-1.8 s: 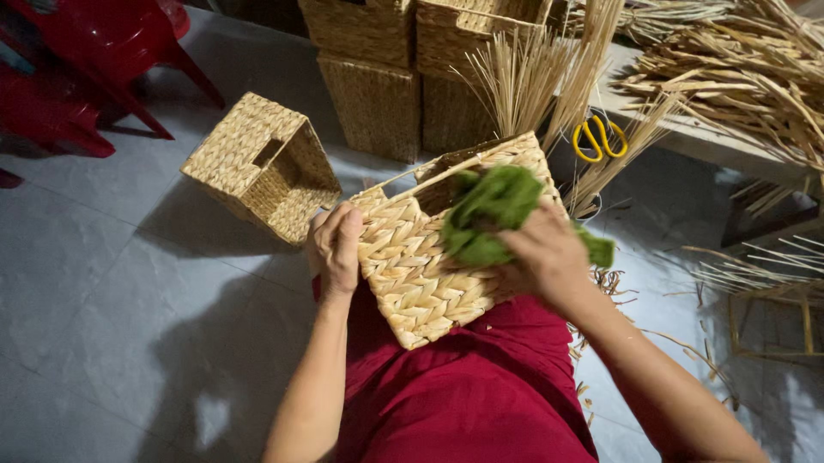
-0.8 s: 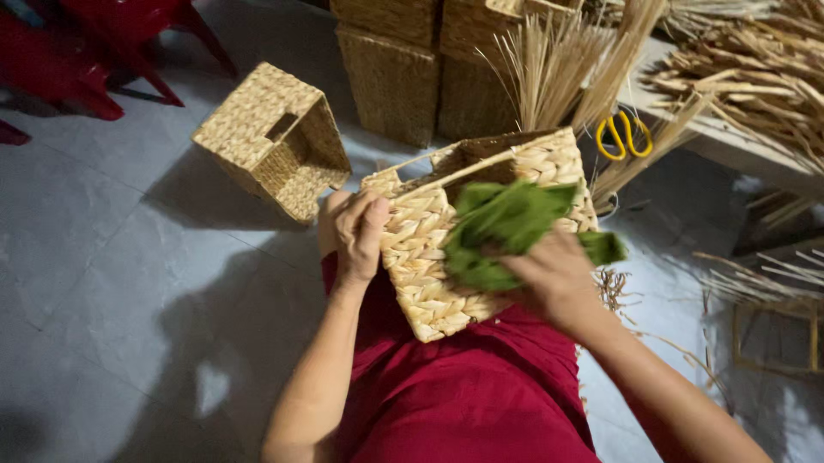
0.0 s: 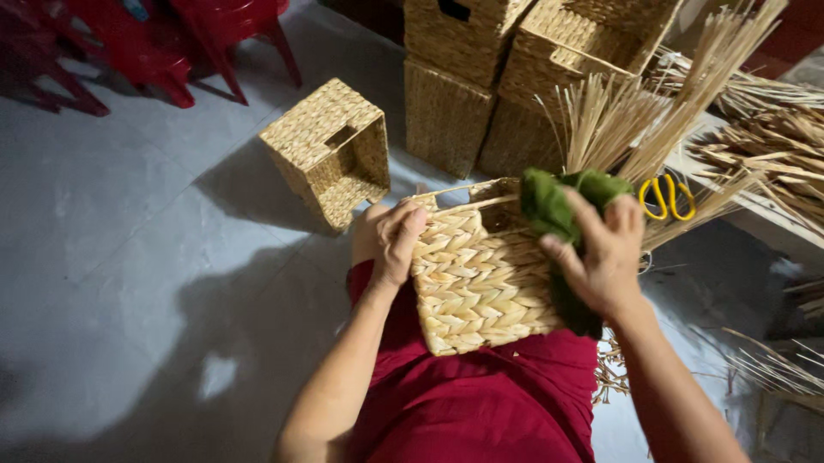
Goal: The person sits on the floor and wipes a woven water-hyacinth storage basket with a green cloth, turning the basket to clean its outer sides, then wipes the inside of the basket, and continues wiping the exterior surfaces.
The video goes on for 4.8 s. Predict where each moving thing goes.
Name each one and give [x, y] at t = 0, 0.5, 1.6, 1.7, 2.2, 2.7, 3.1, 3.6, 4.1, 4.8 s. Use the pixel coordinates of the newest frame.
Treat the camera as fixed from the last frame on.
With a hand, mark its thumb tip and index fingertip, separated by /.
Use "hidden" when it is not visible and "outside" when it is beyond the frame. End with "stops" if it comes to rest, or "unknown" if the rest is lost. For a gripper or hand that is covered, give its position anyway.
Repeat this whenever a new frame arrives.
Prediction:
woven water-hyacinth basket: [505, 265] [506, 265] [504, 255] [502, 252] [526, 259] [514, 256] [523, 262] [483, 256] [509, 262] [498, 260]
green cloth: [569, 231] [487, 241] [424, 299] [421, 298] [610, 258] [439, 304] [572, 270] [425, 310] [539, 269] [536, 270]
left hand: [417, 212]/[424, 219] [402, 211]/[410, 223] [404, 211]/[407, 219] [395, 204]/[406, 220] [436, 203]/[440, 215] [414, 212]/[413, 224] [436, 210]/[440, 217] [382, 212]/[392, 215] [457, 228]/[461, 206] [619, 428]/[677, 415]
right hand: [546, 236]/[566, 190] [452, 291]/[461, 248] [422, 343]/[422, 312] [421, 344]/[415, 310] [596, 280]/[606, 253] [438, 352]/[422, 319] [574, 296]/[575, 265] [423, 356]/[421, 330] [530, 298]/[540, 272] [526, 298]/[536, 269]

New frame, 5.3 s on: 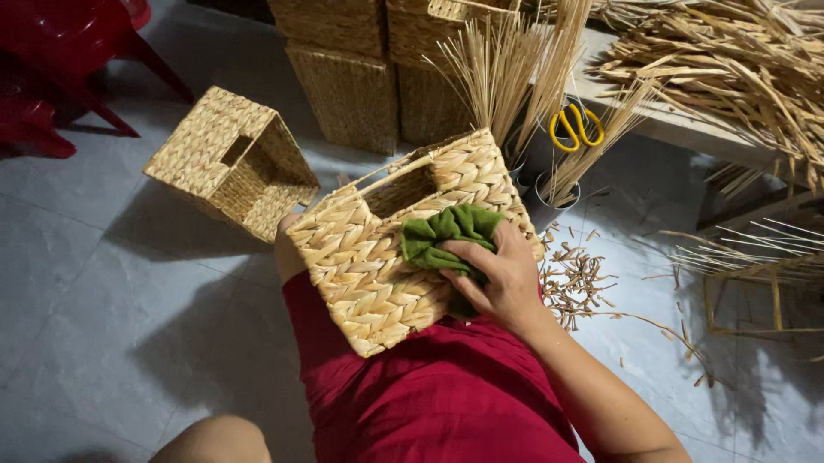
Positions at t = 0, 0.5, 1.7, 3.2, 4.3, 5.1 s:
woven water-hyacinth basket: [412, 239] [420, 244] [398, 243] [425, 214] stops
green cloth: [451, 239] [374, 306] [581, 187] [305, 226] [316, 235] [412, 207]
left hand: [384, 336]/[356, 268] [425, 175]/[406, 179] [263, 180]/[275, 175] [296, 200]/[310, 195] [290, 195]/[309, 192] [290, 193]/[307, 193]
right hand: [448, 274]/[448, 243] [386, 347]/[365, 320] [577, 149]/[554, 148] [318, 266]/[290, 237] [327, 268]/[310, 250] [426, 235]/[420, 218]

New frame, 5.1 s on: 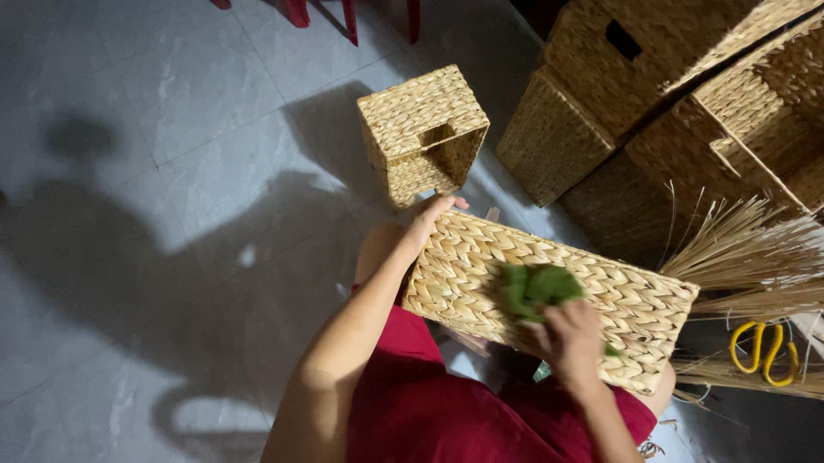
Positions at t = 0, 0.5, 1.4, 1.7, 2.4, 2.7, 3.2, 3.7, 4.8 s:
green cloth: [541, 293] [476, 297] [455, 263] [574, 288] [461, 262] [524, 272] [537, 268] [516, 279] [550, 327]
right hand: [534, 326]/[541, 309] [485, 332]/[480, 305] [444, 299]/[442, 265] [581, 318]/[587, 293] [454, 294]/[449, 268] [529, 310]/[527, 279] [522, 299]/[528, 278] [523, 318]/[519, 282] [562, 359]/[561, 339]

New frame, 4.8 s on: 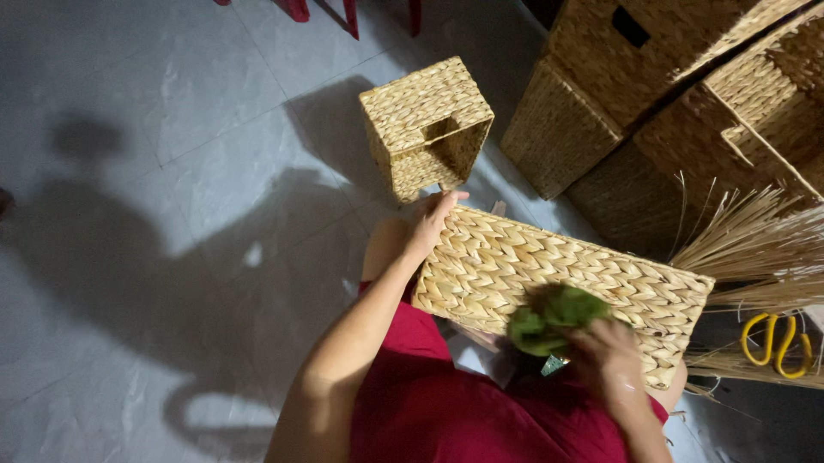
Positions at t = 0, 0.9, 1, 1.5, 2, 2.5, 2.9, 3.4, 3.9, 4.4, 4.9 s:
green cloth: [558, 320] [472, 288] [507, 296] [550, 276] [499, 258] [586, 278] [464, 282] [638, 321] [461, 285] [634, 334] [474, 282]
right hand: [570, 353]/[569, 332] [477, 327]/[469, 298] [515, 337]/[515, 310] [536, 308]/[540, 279] [506, 295]/[505, 268] [563, 308]/[571, 283] [465, 323]/[453, 292] [620, 353]/[632, 328] [453, 328]/[439, 302] [626, 370]/[628, 342] [457, 326]/[443, 296]

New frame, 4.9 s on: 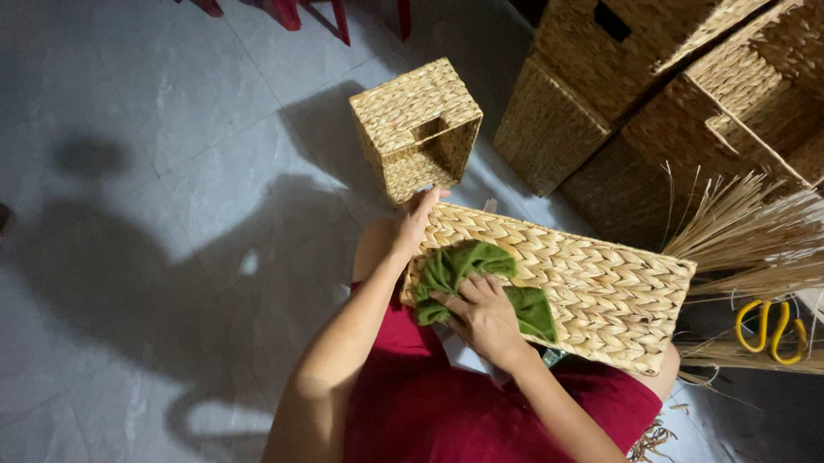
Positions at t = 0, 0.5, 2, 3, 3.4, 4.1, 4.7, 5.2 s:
woven water-hyacinth basket: [547, 287] [552, 287] [539, 281] [595, 305] [591, 303] [583, 300] [572, 291] [576, 289]
green cloth: [467, 279] [605, 324] [654, 355] [791, 388] [759, 388] [562, 291] [554, 298] [630, 294]
left hand: [433, 190]/[446, 194] [438, 194]/[451, 198] [633, 246]/[626, 238] [561, 207]/[557, 226] [528, 198]/[529, 215] [509, 210]/[497, 227] [491, 197]/[475, 218] [495, 202]/[478, 221]
right hand: [452, 323]/[437, 294] [601, 363]/[597, 328] [679, 362]/[678, 344] outside/[794, 364] [788, 423]/[756, 368] [545, 344]/[554, 291] [508, 343]/[517, 289] [607, 347]/[623, 300]

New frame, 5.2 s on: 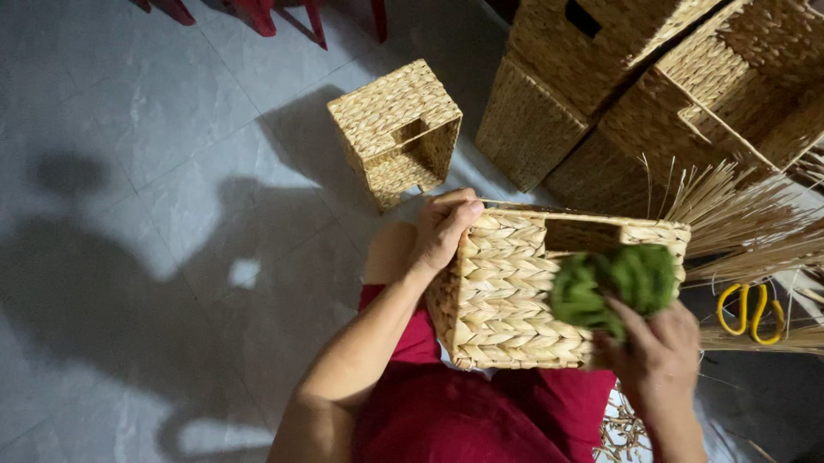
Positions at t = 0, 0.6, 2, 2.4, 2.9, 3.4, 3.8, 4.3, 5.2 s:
woven water-hyacinth basket: [560, 286] [553, 285] [556, 287] [551, 287] [555, 286] [543, 296] [535, 290] [523, 291] [522, 287]
green cloth: [614, 287] [488, 297] [619, 282] [712, 221] [575, 262] [621, 264] [446, 266] [599, 282] [601, 287]
left hand: [476, 203]/[461, 222] [467, 205]/[459, 229] [474, 202]/[464, 219] [466, 205]/[465, 214] [472, 202]/[466, 219] [465, 206]/[459, 223] [444, 213]/[452, 226] [442, 202]/[438, 218] [440, 199]/[442, 208]
right hand: [595, 340]/[607, 293] [448, 350]/[435, 300] [618, 303]/[627, 295] outside/[811, 227] [570, 323]/[594, 259] [624, 317]/[638, 288] [448, 329]/[451, 303] [607, 328]/[625, 298] [610, 328]/[625, 293]

